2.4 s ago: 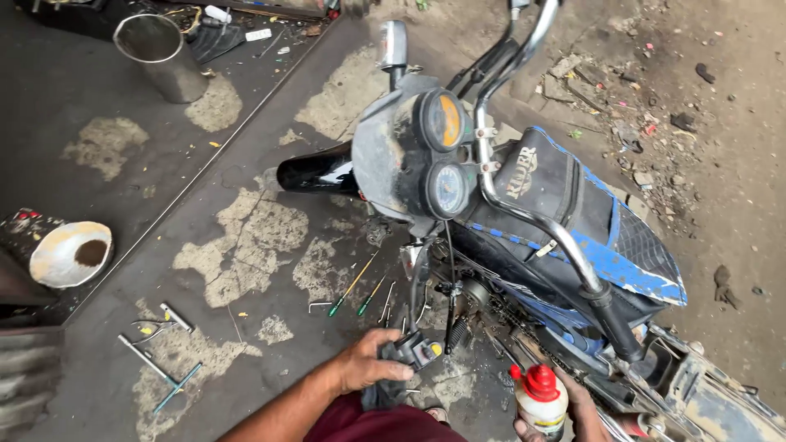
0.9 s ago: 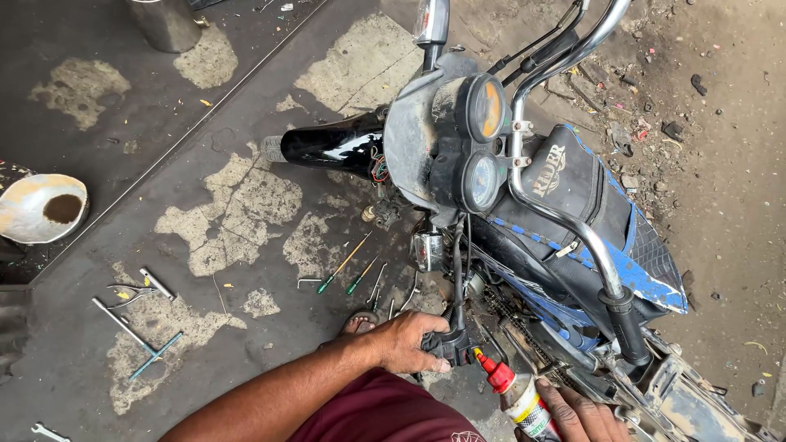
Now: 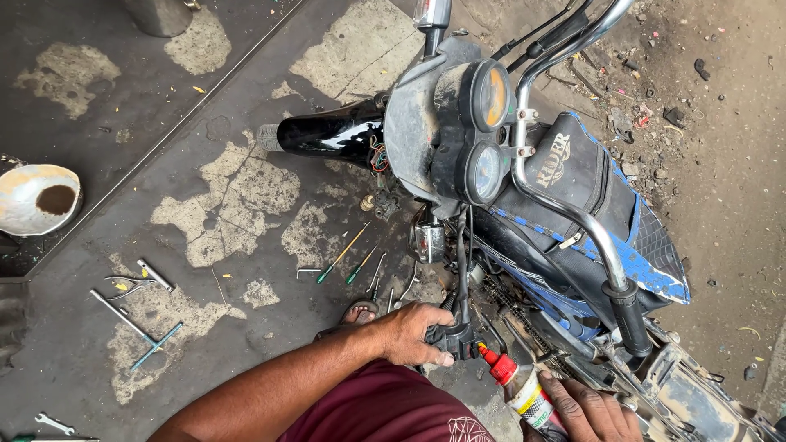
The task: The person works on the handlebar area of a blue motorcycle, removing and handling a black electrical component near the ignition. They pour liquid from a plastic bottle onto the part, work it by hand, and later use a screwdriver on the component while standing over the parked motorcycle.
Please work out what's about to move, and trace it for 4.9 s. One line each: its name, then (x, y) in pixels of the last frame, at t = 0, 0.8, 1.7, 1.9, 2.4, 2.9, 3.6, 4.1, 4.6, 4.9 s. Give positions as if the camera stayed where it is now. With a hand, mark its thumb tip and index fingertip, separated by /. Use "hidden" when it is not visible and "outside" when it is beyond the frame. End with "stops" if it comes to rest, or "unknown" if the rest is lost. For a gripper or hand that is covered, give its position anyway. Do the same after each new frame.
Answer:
black handlebar switch unit with yellow button: (456, 340) (458, 339) (460, 339) (466, 334) (454, 336) (409, 321) (384, 327) (439, 312) (444, 324) (434, 332)
white oil bottle with red nozzle: (528, 395) (532, 397) (544, 401) (570, 403) (733, 320) (679, 232) (617, 343) (628, 358) stops
dark grey rag: hidden hidden (415, 365) (423, 360) (415, 361) (381, 338) (358, 342) (420, 356) (414, 366) hidden
left hand: (447, 366)/(452, 337) (449, 365)/(453, 338) (453, 365)/(458, 344) (454, 357)/(462, 340) (443, 355)/(446, 342) (401, 345)/(386, 310) (384, 350)/(380, 331) (440, 333)/(435, 313) (451, 350)/(450, 324) (447, 361)/(442, 330)
right hand: (525, 424)/(546, 370) (531, 431)/(551, 379) (533, 426)/(564, 381) (551, 423)/(589, 386) (679, 335)/(718, 306) (635, 245)/(674, 222) (588, 360)/(605, 336) (527, 355)/(531, 346) (468, 328)/(456, 307) (456, 330)/(447, 315)

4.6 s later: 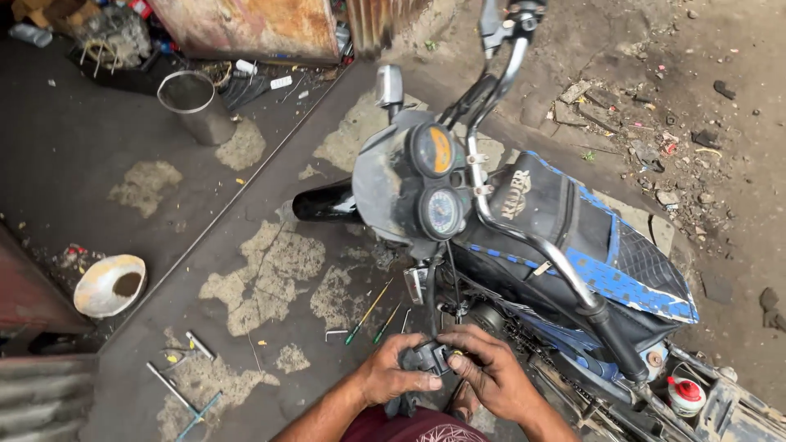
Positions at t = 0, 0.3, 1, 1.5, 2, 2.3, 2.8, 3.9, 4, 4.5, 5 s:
black handlebar switch unit with yellow button: (429, 359) (425, 368) (426, 374) (428, 375) (429, 373) (431, 370) (432, 368) stops
left hand: (435, 383)/(439, 360) (435, 396)/(435, 368) (437, 391)/(436, 378) (439, 389)/(435, 381) (434, 383)/(441, 376) (440, 383)/(443, 371) (440, 383)/(435, 379) (442, 380)/(438, 378) stops
right hand: (450, 360)/(440, 341) (446, 365)/(437, 351) (453, 371)/(445, 360) (454, 378)/(447, 361) (455, 378)/(446, 358) (459, 375)/(451, 356) (464, 368)/(452, 354) (462, 371)/(455, 352) stops

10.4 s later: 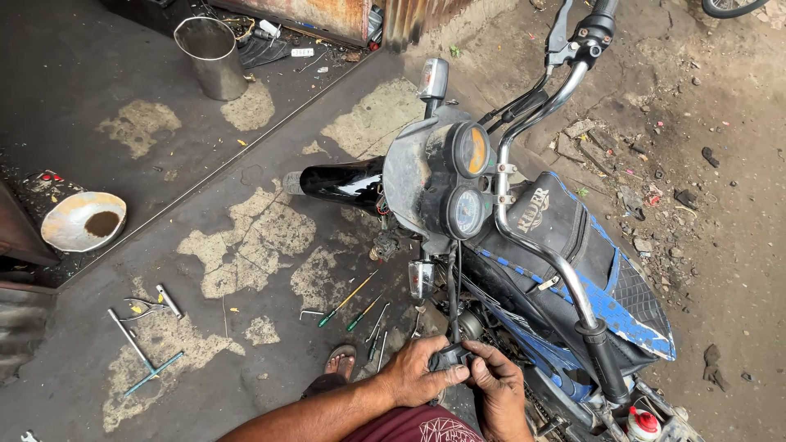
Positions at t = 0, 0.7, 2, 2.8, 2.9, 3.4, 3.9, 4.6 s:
left hand: (464, 372)/(449, 368) (465, 374)/(449, 368) (461, 372)/(458, 364) (454, 372)/(451, 371) (456, 376)/(447, 372) (452, 369)/(445, 367) (453, 368)/(440, 367) (449, 361)/(444, 362)
right hand: (476, 359)/(468, 345) (480, 361)/(470, 345) (491, 359)/(484, 348) (490, 360)/(479, 351) (487, 359)/(476, 353) (479, 366)/(470, 352) (472, 368)/(467, 353) (477, 367)/(463, 350)

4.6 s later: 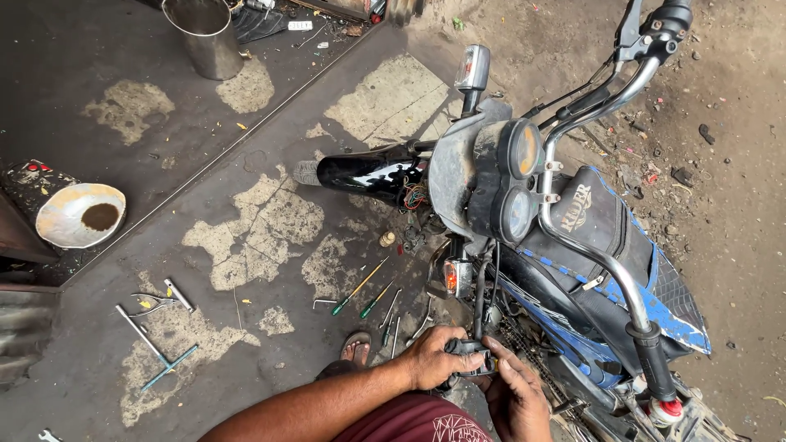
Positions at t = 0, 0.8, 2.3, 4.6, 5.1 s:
small stained beige plastic bottle: (387, 239) (387, 239) (387, 239) (381, 247) (353, 310)
right hand: (506, 362)/(489, 343) (500, 364)/(490, 346) (503, 355)/(488, 339) (391, 256)/(394, 248) (379, 323)/(377, 313)

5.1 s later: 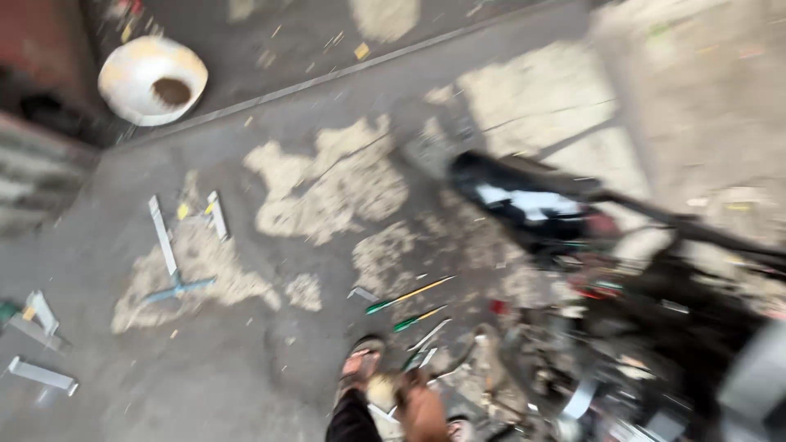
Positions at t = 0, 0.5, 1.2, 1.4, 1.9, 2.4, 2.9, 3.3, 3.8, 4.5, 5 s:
small stained beige plastic bottle: (386, 390) outside outside outside outside outside outside outside outside outside outside
right hand: (404, 401)/(405, 386) outside outside outside outside outside outside outside outside outside outside

